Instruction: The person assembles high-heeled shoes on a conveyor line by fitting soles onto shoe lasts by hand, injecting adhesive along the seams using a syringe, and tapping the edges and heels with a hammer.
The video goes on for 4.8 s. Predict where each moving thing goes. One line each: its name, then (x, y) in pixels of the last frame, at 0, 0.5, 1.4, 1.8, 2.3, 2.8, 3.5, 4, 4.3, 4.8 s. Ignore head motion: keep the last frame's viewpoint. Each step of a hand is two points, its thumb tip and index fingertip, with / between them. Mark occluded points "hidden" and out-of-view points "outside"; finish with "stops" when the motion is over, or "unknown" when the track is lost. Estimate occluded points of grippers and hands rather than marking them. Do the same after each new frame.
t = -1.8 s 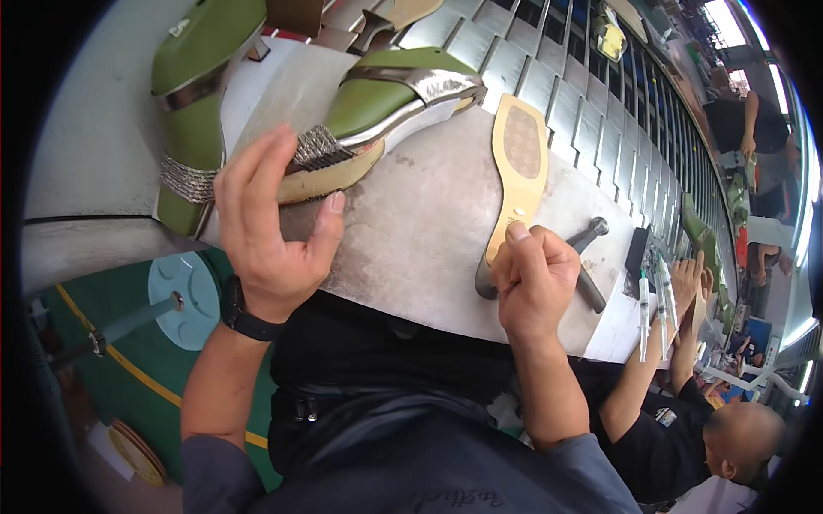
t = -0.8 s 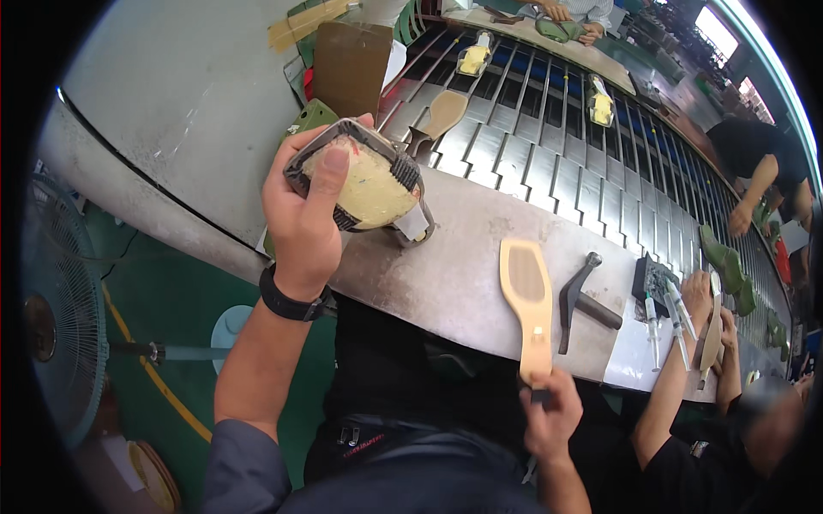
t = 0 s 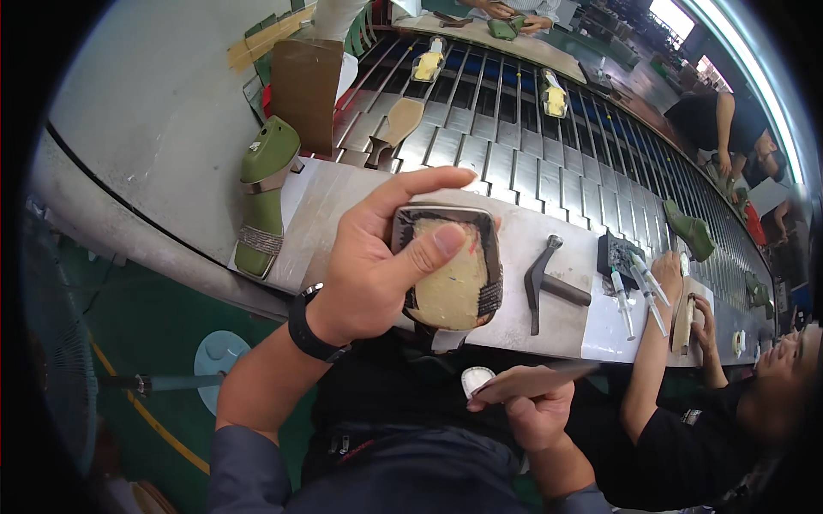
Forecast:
green last with rhinestone-strap sandal upper: (447, 267) (462, 273) (460, 288) (479, 264) (453, 289) (475, 240) (384, 318) (359, 325) (355, 313) (340, 302)
tan sole with silver heel: (521, 382) (471, 347) (469, 351) (486, 337) (517, 284) (523, 286) (388, 372) (337, 379) (327, 362) (302, 340)
left hand: (453, 222)/(457, 182) (448, 300)/(481, 236) (467, 329)/(493, 269) (439, 259)/(517, 246) (471, 186)/(518, 171) (491, 274)/(509, 181) (328, 336)/(344, 297) (325, 319)/(314, 299) (311, 297)/(294, 279) (258, 259)/(249, 253)
right hand: (499, 398)/(486, 382) (470, 361)/(440, 362) (475, 375)/(444, 376) (494, 357)/(461, 355) (533, 280)/(493, 281) (544, 280)/(500, 284) (407, 396)/(415, 386) (349, 409)/(364, 391) (360, 385)/(377, 372) (354, 365)/(371, 353)

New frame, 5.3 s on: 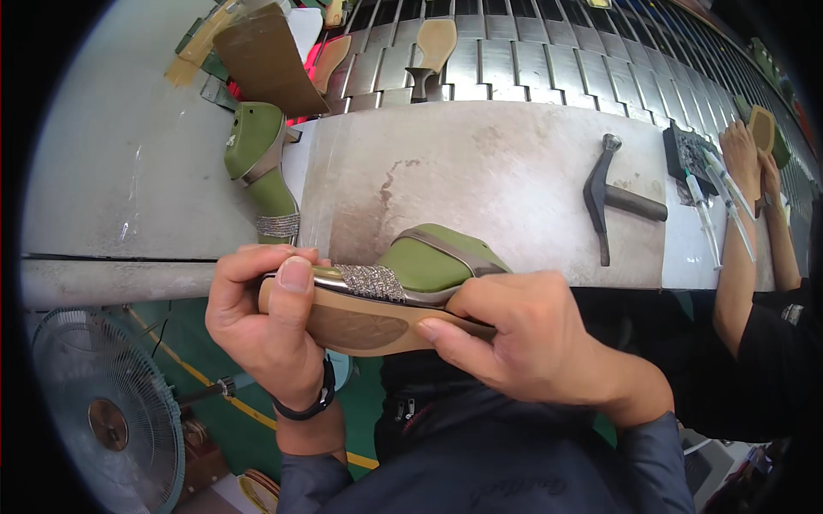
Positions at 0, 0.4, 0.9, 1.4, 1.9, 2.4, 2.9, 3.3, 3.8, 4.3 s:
green last with rhinestone-strap sandal upper: (405, 272) (540, 166) (504, 250) (452, 244) (443, 249) (433, 240) (455, 234) (465, 240) (466, 238) (463, 231)
tan sole with silver heel: (379, 326) (522, 260) (485, 277) (482, 299) (469, 292) (459, 289) (485, 249) (500, 245) (497, 244) (491, 234)
left hand: (295, 255)/(284, 247) (255, 133)/(423, 79) (354, 147)/(436, 156) (380, 166)/(482, 184) (373, 198)/(481, 193) (365, 197)/(472, 195) (476, 116)/(496, 131) (493, 115)/(501, 126) (454, 104)/(501, 125) (450, 107)/(496, 125)
right hand: (434, 327)/(459, 313) (522, 254)/(530, 178) (548, 344)/(549, 308) (510, 304)/(490, 268) (481, 267)/(474, 238) (468, 262)/(464, 238) (485, 176)/(484, 151) (474, 182)/(501, 195) (474, 183)/(503, 199) (476, 187)/(504, 201)

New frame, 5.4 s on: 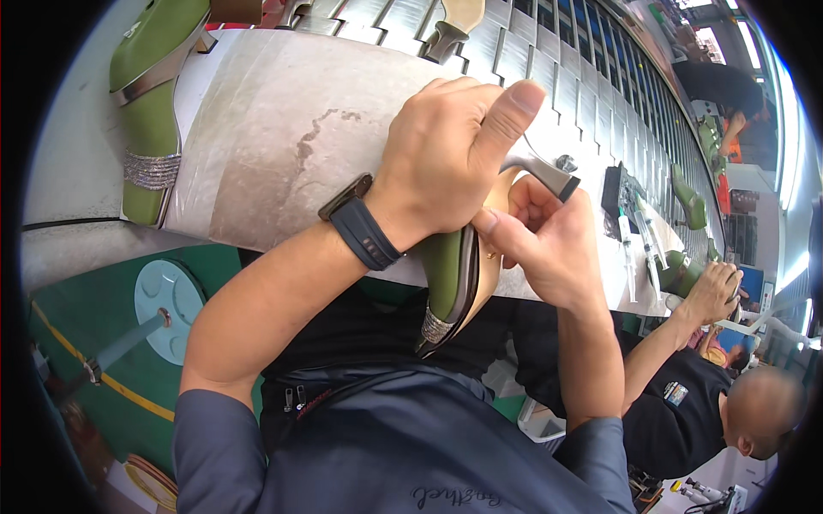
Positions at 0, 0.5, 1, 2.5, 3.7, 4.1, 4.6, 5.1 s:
green last with rhinestone-strap sandal upper: (450, 251) (449, 243) (444, 246) (432, 169) (431, 166) (447, 163) (451, 160) (442, 192)
tan sole with silver heel: (489, 263) (483, 255) (479, 268) (419, 233) (439, 217) (456, 205) (452, 203) (475, 207)
dark cobbler's hammer: (566, 164) (566, 164) (566, 164) (566, 164) (566, 164) (566, 164) (566, 164) (557, 217)
left hand: (532, 92)/(510, 113) (496, 76)/(512, 115) (535, 115)/(513, 110) (403, 249)/(423, 196) (419, 267)/(414, 143) (432, 217)/(444, 108) (434, 222)/(457, 104) (434, 237)/(450, 123)
right hand: (469, 213)/(489, 207) (481, 236)/(481, 175) (457, 203)/(462, 173) (448, 215)/(445, 141) (474, 214)/(476, 116) (473, 194)/(479, 111) (457, 191)/(483, 115) (552, 229)/(563, 191)

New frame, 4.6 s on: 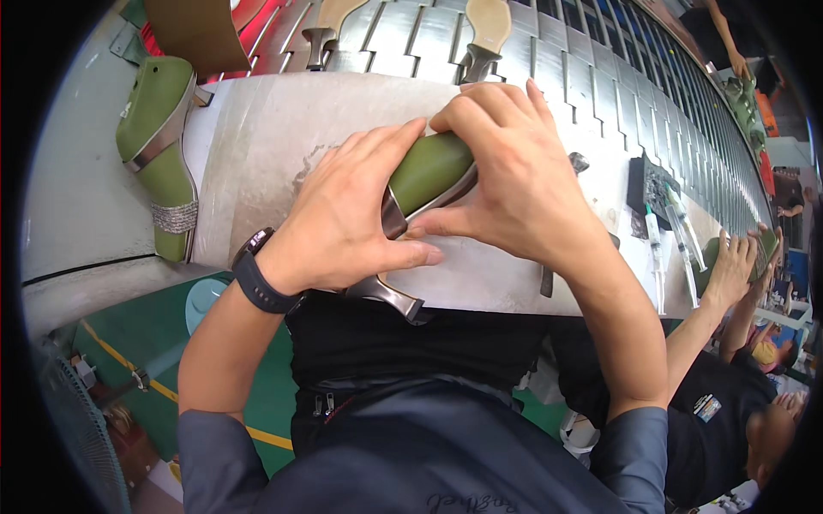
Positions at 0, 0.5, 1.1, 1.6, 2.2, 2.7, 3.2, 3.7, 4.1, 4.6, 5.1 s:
green last with rhinestone-strap sandal upper: (424, 177) (419, 212) (438, 207) (438, 202) (435, 200) (430, 197) (399, 201) (412, 198) (389, 203) (401, 199) (336, 220)
tan sole with silver heel: (431, 221) (457, 222) (467, 213) (463, 201) (460, 193) (453, 192) (406, 250) (429, 224) (397, 246) (365, 317) (384, 223)
dark cobbler's hammer: (550, 270) (560, 221) (559, 237) (565, 183) (559, 114) (499, 295) (480, 306) (445, 350) (431, 355) (465, 294) (560, 280)
left hand: (419, 242)/(422, 119) (419, 256)/(415, 141) (452, 237)/(476, 110) (444, 241)/(465, 113) (435, 242)/(451, 114) (424, 240)/(439, 113) (400, 217)/(398, 145) (401, 220)/(395, 162) (388, 214)/(383, 160) (416, 216)/(395, 155) (417, 285)/(404, 51)
right hand: (439, 208)/(447, 126) (564, 233)/(569, 190) (536, 197)/(513, 181) (516, 179)/(511, 151) (515, 98)/(505, 93) (446, 267)/(455, 226) (438, 266)/(450, 222) (391, 329)/(392, 289) (381, 335)/(380, 299) (393, 299)/(392, 268) (515, 238)/(507, 214)

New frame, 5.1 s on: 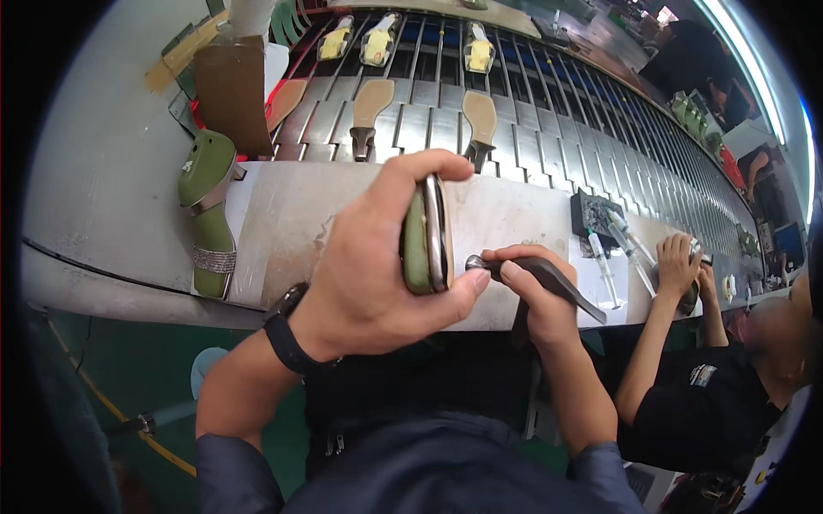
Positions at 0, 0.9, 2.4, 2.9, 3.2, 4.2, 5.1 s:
green last with rhinestone-strap sandal upper: (422, 238) (360, 262) (347, 242) (352, 244) (350, 242) (353, 250) (306, 230)
tan sole with silver heel: (446, 238) (403, 266) (386, 240) (391, 242) (390, 247) (402, 263) (336, 256)
dark cobbler's hammer: (538, 280) (496, 347) (440, 289) (439, 383) (440, 295) (394, 162) (436, 243)
left hand: (460, 273)/(454, 161) (427, 345)/(387, 301) (404, 319)/(368, 270) (411, 325)/(369, 268) (401, 320)/(369, 274) (390, 320)/(375, 284) (314, 313)/(281, 266)
right hand: (505, 264)/(498, 251) (460, 351)/(454, 328) (418, 305)/(415, 279) (410, 393)/(404, 364) (411, 314)/(412, 285) (372, 171)/(376, 181) (459, 259)/(436, 221)

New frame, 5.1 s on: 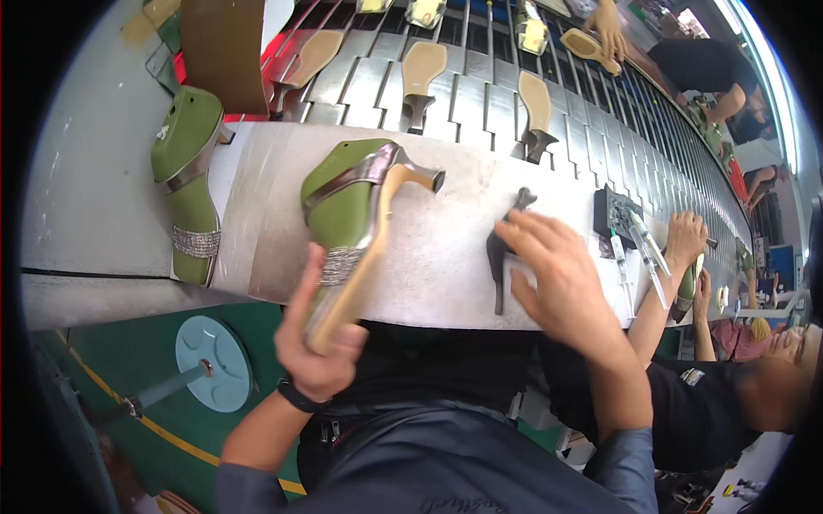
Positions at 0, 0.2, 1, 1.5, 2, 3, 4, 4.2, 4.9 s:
green last with rhinestone-strap sandal upper: (345, 216) (337, 207) (514, 78) (508, 91) stops
tan sole with silver heel: (373, 244) (338, 233) (500, 121) stops
tan sole with silver heel: (422, 77) (422, 77) (422, 77) (432, 79) (453, 113) (454, 109) (421, 173) (408, 172) (409, 168)
green last with rhinestone-strap sandal upper: (426, 10) (426, 10) (426, 10) (426, 10) (426, 10) (315, 87) (273, 183) (271, 186) (245, 221)
left hand: (357, 324)/(309, 260) (228, 306)/(252, 252) (347, 264)/(338, 244) (344, 266)/(337, 245) (419, 82)/(400, 63) (309, 153)/(264, 76) (261, 234)/(221, 207) (257, 235)/(219, 208) (210, 272)/(188, 247)
right hand: (522, 266)/(506, 222) (504, 289)/(481, 252) (512, 81)/(520, 78) (427, 113)/(441, 107) (459, 143)/(445, 128) (435, 149)/(445, 141) (459, 191)/(460, 235) (445, 195)/(458, 243) (424, 187)/(451, 228)

